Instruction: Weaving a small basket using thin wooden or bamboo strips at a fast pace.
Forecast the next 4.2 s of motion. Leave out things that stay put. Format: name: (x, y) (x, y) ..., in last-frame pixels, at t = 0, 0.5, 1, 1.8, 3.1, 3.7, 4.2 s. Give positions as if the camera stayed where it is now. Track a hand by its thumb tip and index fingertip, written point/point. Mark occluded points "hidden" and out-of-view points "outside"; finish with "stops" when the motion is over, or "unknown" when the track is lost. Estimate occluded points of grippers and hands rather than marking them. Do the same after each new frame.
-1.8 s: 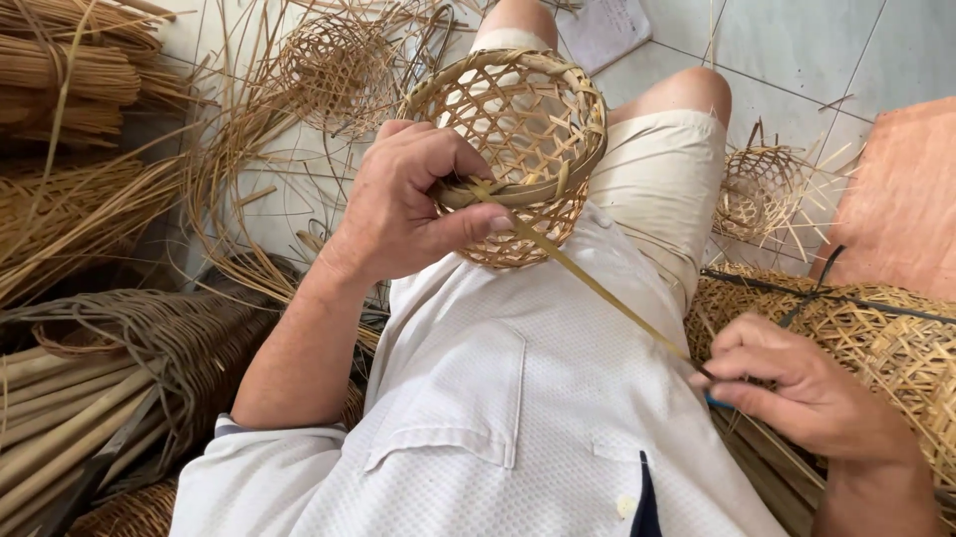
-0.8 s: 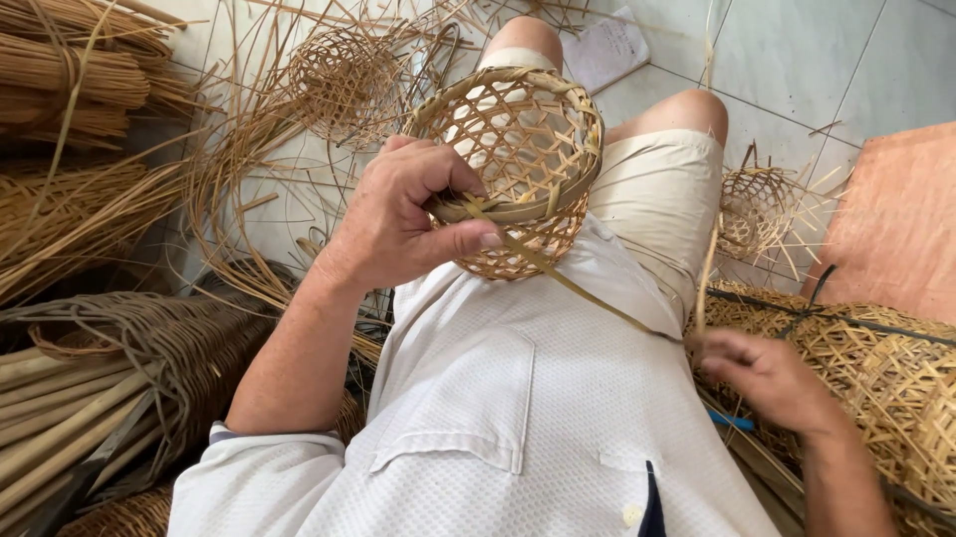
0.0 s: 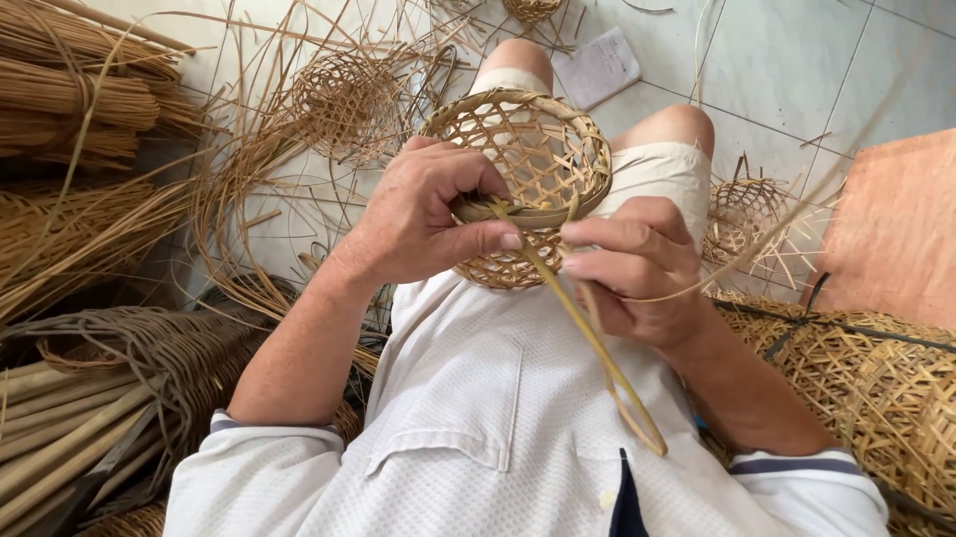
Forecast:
long thin bamboo binding strip: (620, 388) (605, 354) (590, 340) (584, 330) (580, 300) (481, 122) (581, 182)
left hand: (527, 252)/(492, 215) (522, 258)/(487, 221) (514, 241)/(494, 206) (521, 257)/(503, 218) (533, 281)/(505, 243) (533, 275)/(502, 243) (549, 274)/(512, 248)
right hand: (563, 271)/(568, 265) (564, 300)/(571, 247) (562, 302)/(554, 287) (659, 204)/(651, 182) (564, 9)/(564, 46) (540, 129)/(593, 146) (540, 70)/(576, 25)

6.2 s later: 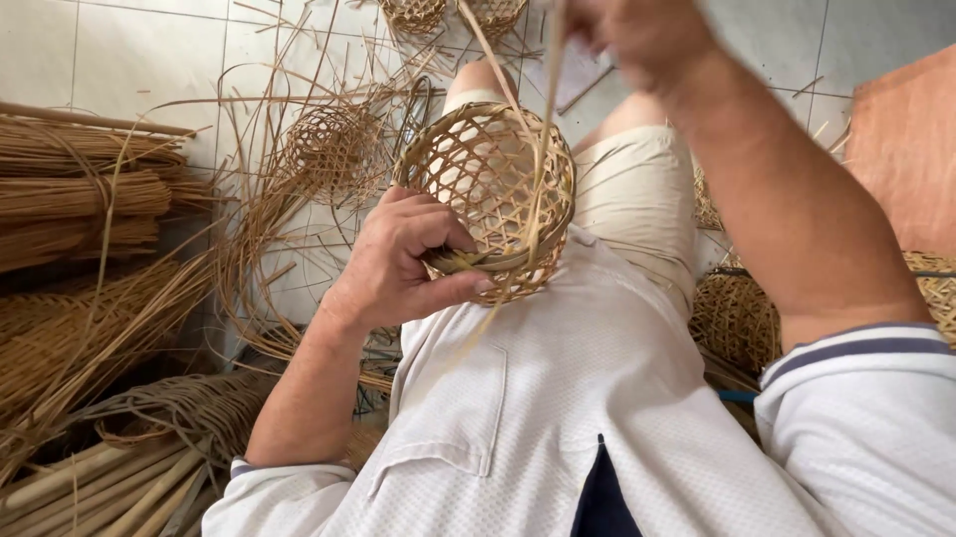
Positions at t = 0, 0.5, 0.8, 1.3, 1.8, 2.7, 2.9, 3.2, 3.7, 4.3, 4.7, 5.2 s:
long thin bamboo binding strip: hidden hidden hidden (556, 133) (552, 114) (575, 104) (563, 103) (559, 102) (578, 94) (538, 201) (529, 211) (604, 138)
left hand: (498, 289)/(472, 262) (473, 282)/(448, 261) (464, 278)/(441, 258) (501, 284)/(465, 262) (497, 277)/(457, 255) (476, 278)/(454, 257) (476, 269)/(449, 254) (478, 271)/(451, 259) (493, 265)/(474, 253) (510, 287)/(487, 239) (506, 274)/(485, 240) (503, 278)/(488, 243)

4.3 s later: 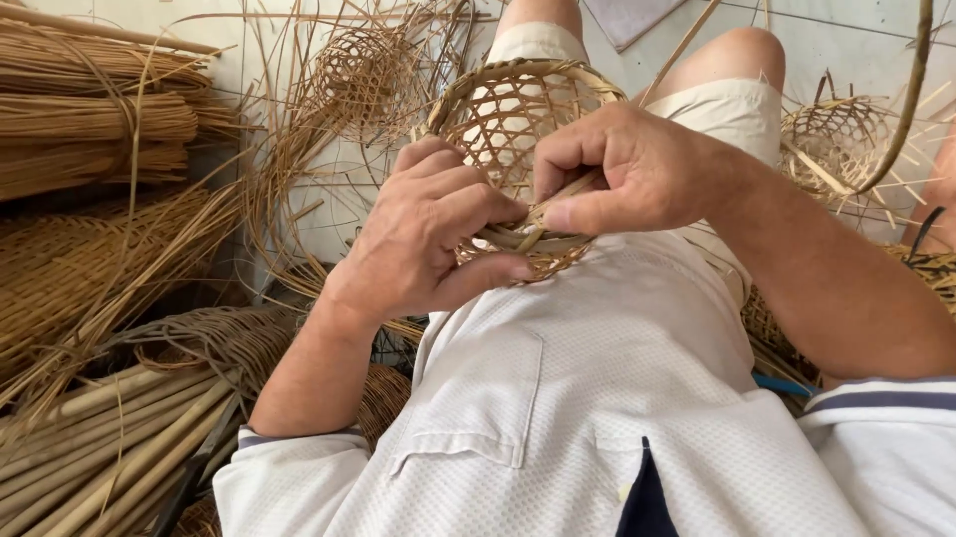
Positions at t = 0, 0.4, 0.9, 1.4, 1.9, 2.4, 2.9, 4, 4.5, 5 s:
small open-weave bamboo basket with bound rim: (526, 161) (524, 160) (520, 162) (521, 174) (533, 178) (526, 167) (507, 173) (499, 163) (499, 166) (483, 162)
long thin bamboo binding strip: (580, 185) (568, 195) (666, 116) (560, 213) (567, 245) (561, 259) (749, 253) (764, 238) (769, 236) (762, 227)
left hand: (539, 282)/(518, 224) (536, 266)/(516, 225) (532, 268)/(518, 227) (521, 252)/(530, 216) (531, 238)/(524, 215) (524, 253)/(522, 228) (360, 195)/(352, 154) (526, 251)/(493, 218) (474, 272)/(448, 230) (544, 259)/(496, 203)
right hand: (559, 233)/(561, 224) (562, 253)/(558, 229) (556, 241)/(570, 233) (633, 209)/(590, 192) (645, 285)/(598, 251) (646, 301)/(585, 259) (602, 273)/(550, 227) (595, 273)/(542, 223) (605, 270)/(544, 220) (579, 259)/(516, 214)

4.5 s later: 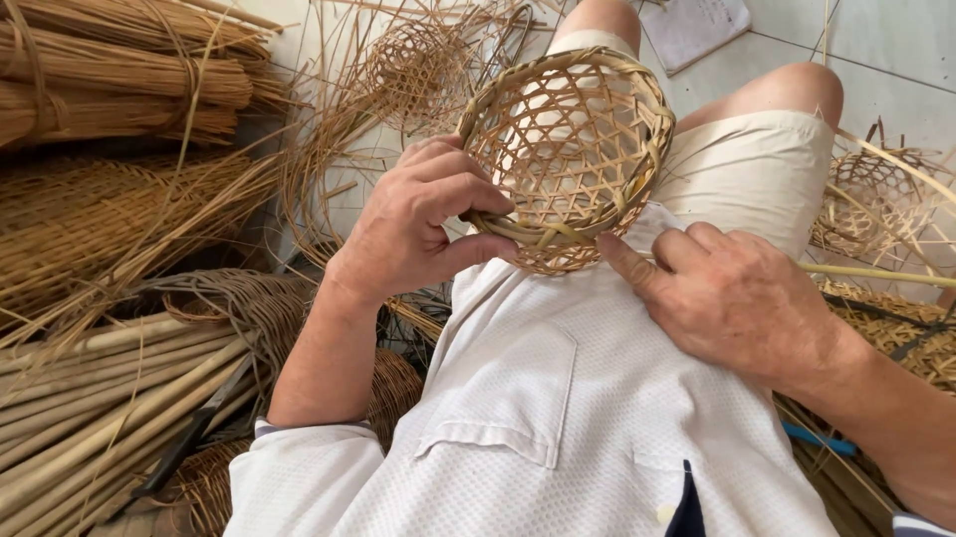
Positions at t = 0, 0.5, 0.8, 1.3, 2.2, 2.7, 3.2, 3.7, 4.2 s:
small open-weave bamboo basket with bound rim: (566, 158) (552, 152) (563, 148) (546, 149) (552, 168) (553, 164) (545, 165) (550, 165) (538, 161)
long thin bamboo binding strip: (829, 270) (826, 259) (834, 258) (685, 282) (764, 313) (678, 290) (666, 286) (748, 347) (676, 325)
left hand: (522, 261)/(503, 215) (599, 258)/(555, 196) (587, 250)/(538, 224) (526, 203)/(478, 203) (537, 215)/(489, 213) (536, 219)/(488, 211) (534, 209)/(488, 206) (547, 213)/(496, 208) (541, 213)/(491, 209)
right hand: (647, 281)/(595, 221) (624, 265)/(571, 210) (632, 265)/(578, 211) (775, 313)/(753, 314) (823, 277)/(851, 220) (745, 350)/(726, 307) (754, 363)/(730, 319) (706, 274)/(694, 236) (557, 224)/(567, 226)

